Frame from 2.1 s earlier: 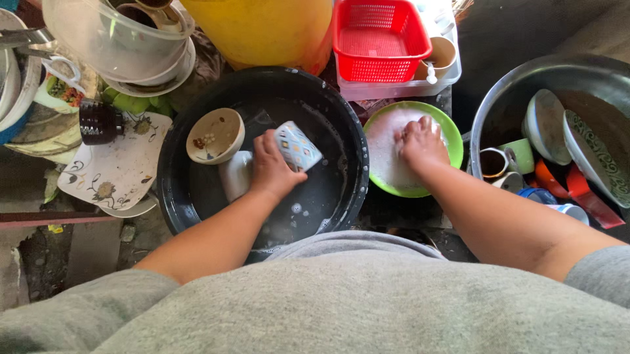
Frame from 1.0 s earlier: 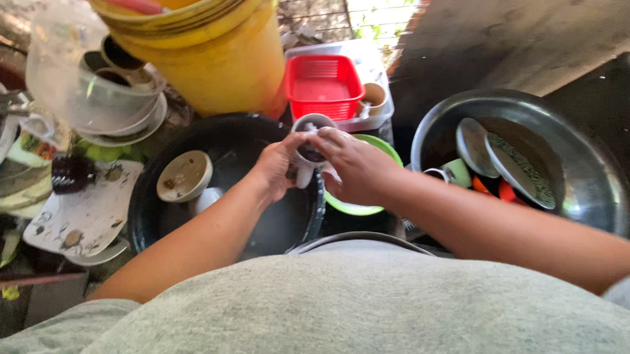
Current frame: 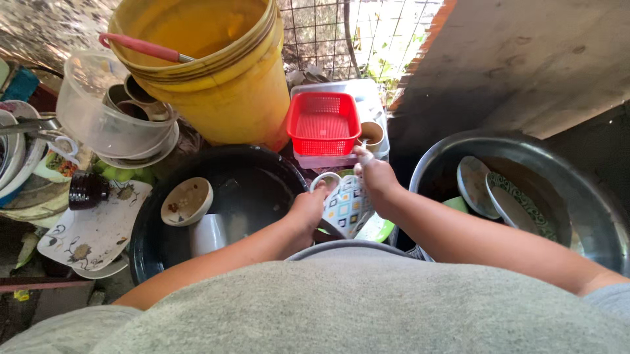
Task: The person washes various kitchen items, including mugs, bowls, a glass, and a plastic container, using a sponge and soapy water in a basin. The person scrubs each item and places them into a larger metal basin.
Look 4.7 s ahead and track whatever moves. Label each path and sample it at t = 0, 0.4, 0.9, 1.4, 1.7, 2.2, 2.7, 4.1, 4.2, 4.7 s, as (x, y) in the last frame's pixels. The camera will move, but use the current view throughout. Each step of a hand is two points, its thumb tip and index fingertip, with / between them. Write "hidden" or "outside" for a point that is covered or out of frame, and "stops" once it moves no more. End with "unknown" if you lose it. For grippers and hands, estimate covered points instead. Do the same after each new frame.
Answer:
white mug with colorful square pattern: (348, 203) (333, 194) (343, 179) (347, 205) (343, 204) (355, 210) (358, 191) (359, 201) (361, 201) (356, 191)
small soapy gray sponge: (360, 154) hidden hidden hidden hidden (341, 174) (364, 149) (357, 158) (357, 157) (356, 149)
left hand: (325, 182)/(339, 197) (340, 161)/(341, 174) (338, 136)/(341, 153) (322, 195)/(325, 195) (321, 196)/(324, 196) (350, 205)/(347, 199) (343, 191)/(338, 184) (347, 203)/(352, 185) (345, 202)/(351, 186) (336, 187)/(347, 178)
right hand: (354, 152)/(347, 168) (356, 226)/(335, 211) (342, 165)/(333, 164) (368, 181)/(374, 180) (369, 206)/(360, 193) (339, 170)/(337, 167) (358, 139)/(354, 149) (355, 153)/(347, 164) (357, 154)/(346, 165) (347, 145)/(342, 152)

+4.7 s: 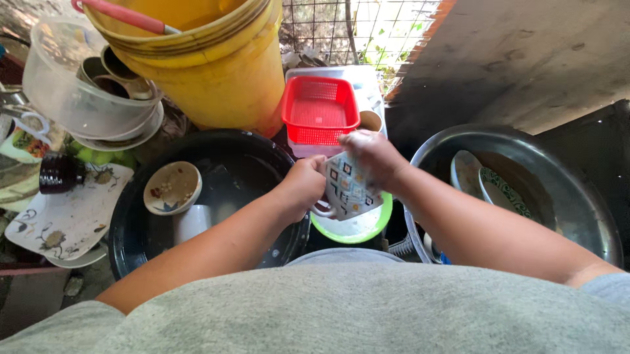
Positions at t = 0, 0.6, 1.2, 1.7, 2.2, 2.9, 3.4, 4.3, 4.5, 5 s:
white mug with colorful square pattern: (351, 185) (353, 146) (348, 149) (330, 159) (325, 165) (336, 159) (360, 170) (361, 176) (356, 168) (352, 170)
small soapy gray sponge: (352, 141) (357, 162) (362, 182) (354, 162) (345, 136) hidden hidden hidden hidden hidden
left hand: (330, 179)/(342, 171) (352, 174)/(332, 156) (352, 156)/(359, 156) (291, 148)/(320, 150) (297, 149)/(320, 155) (314, 139)/(335, 143) (343, 138)/(373, 150) (356, 146)/(369, 151) (340, 141)/(357, 143) (340, 139)/(357, 149)
right hand: (344, 136)/(339, 143) (369, 153)/(345, 148) (372, 154)/(354, 149) (348, 190)/(347, 178) (347, 147)/(342, 127) (369, 182)/(355, 166) (384, 161)/(365, 162) (340, 207)/(334, 180) (350, 162)/(349, 160) (357, 202)/(352, 185)

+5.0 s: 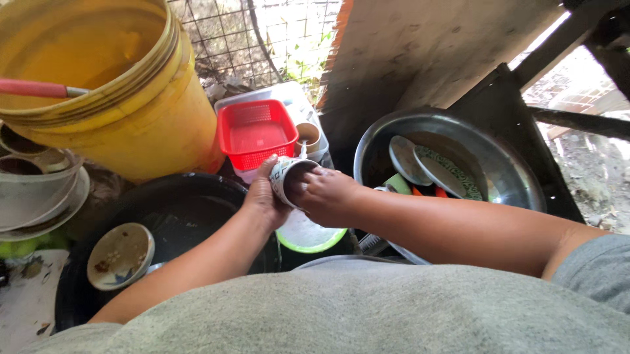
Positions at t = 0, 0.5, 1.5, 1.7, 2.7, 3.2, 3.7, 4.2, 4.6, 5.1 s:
white mug with colorful square pattern: (292, 181) (308, 167) (262, 160) (257, 178) (247, 188) (266, 199) (285, 175) (274, 159) (298, 171) (310, 151)
small soapy gray sponge: hidden hidden hidden hidden (309, 188) (270, 169) (291, 180) (311, 191) (310, 197) (309, 207)
left hand: (273, 155)/(292, 160) (281, 151)/(302, 156) (260, 142)/(281, 138) (263, 160)/(284, 154) (249, 202)/(249, 175) (275, 193)/(273, 169) (279, 188)/(288, 175) (277, 183)/(268, 155) (289, 191)/(297, 173) (289, 158)/(294, 144)
right hand: (303, 210)/(294, 195) (294, 177)/(294, 168) (272, 185)/(269, 174) (280, 160)/(271, 168) (299, 184)/(292, 181) (268, 173)/(268, 165) (305, 155)/(282, 157) (317, 144)/(291, 151) (304, 178)/(286, 180) (303, 147)/(283, 163)

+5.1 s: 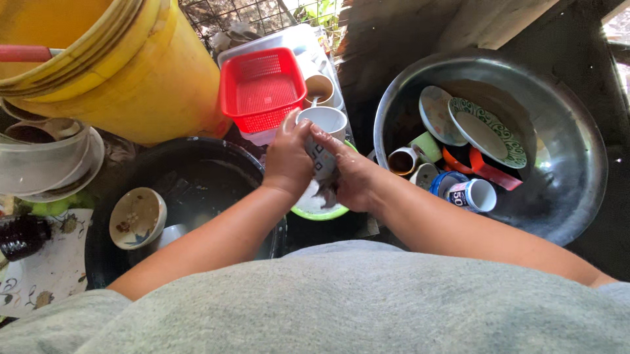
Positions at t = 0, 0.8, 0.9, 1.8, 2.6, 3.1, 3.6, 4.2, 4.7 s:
white mug with colorful square pattern: (323, 141) (497, 165) (530, 183) (502, 209) (521, 195) stops
small beige ceramic bowl: (138, 218) (138, 218) (138, 218) (192, 182) (225, 205) (238, 168) (276, 169) (267, 166) (299, 172)
small soapy gray sponge: (329, 193) hidden hidden hidden (309, 174) (288, 156) (285, 161) (282, 169) (318, 178)
left hand: (306, 137)/(311, 120) (265, 195)/(274, 162) (239, 200)/(240, 167) (208, 204)/(193, 201) (239, 220)/(226, 212) (201, 177)/(219, 165) (238, 143)/(296, 145) (221, 140)/(281, 134) (262, 145)/(308, 137)
right hand: (320, 125)/(300, 143) (462, 169)/(457, 162) (477, 176)/(472, 170) (469, 176)/(466, 177) (319, 178)/(303, 173) (289, 123)/(272, 138) (273, 192)/(282, 177) (280, 183)/(269, 180) (316, 171)/(307, 174)

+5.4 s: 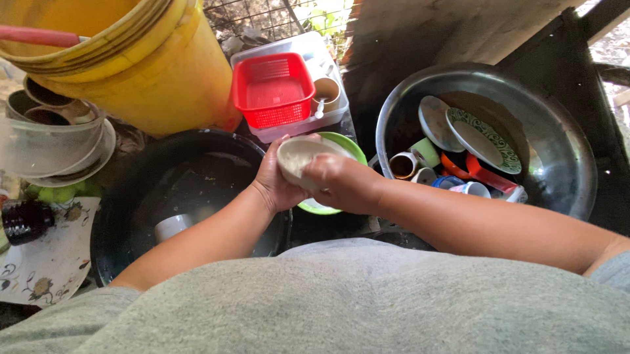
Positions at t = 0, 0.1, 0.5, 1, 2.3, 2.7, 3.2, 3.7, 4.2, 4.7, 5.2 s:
small beige ceramic bowl: (311, 162) (300, 157) (309, 153) (305, 160) (344, 130) (446, 162) (472, 153) (424, 164) stops
plain white mug: (174, 229) (174, 229) (174, 229) (174, 229) (174, 229) (174, 229) (174, 229) (174, 229) (142, 238) (116, 240) (133, 183)
small soapy gray sponge: hidden hidden hidden hidden hidden hidden (447, 181) (315, 157) (302, 175) (308, 167) (273, 136)
left hand: (284, 133)/(320, 135) (281, 135)/(309, 136) (305, 162)/(309, 142) (321, 169)/(316, 138) (346, 171)/(355, 156) (408, 176)/(422, 167) (412, 159)/(423, 154) (230, 185)/(231, 171) (182, 237)/(121, 233) (157, 234)/(100, 234) (114, 168)/(173, 154)
right hand: (312, 194)/(301, 177) (300, 176)/(303, 149) (332, 115)/(326, 120) (295, 125)/(289, 119) (357, 134)/(346, 134) (429, 177)/(421, 173) (467, 170)/(450, 168) (308, 159)/(308, 153) (301, 188)/(299, 161) (318, 172)/(308, 158) (272, 124)/(268, 113)

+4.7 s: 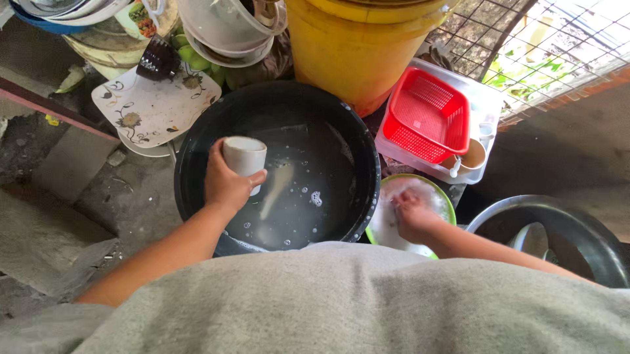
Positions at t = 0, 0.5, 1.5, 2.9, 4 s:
plain white mug: (243, 160) (332, 149) (480, 215) (462, 209) (435, 190)
small soapy gray sponge: (400, 203) (417, 169) (479, 161) (481, 182) (419, 219)
left hand: (263, 173)/(224, 139) (309, 115)/(341, 128) (450, 151)/(473, 181) (447, 167)/(455, 192) (408, 146)/(434, 160)
right hand: (406, 214)/(405, 195) (426, 160)/(430, 147) (471, 154)/(468, 149) (465, 173)/(465, 181) (424, 232)/(413, 216)

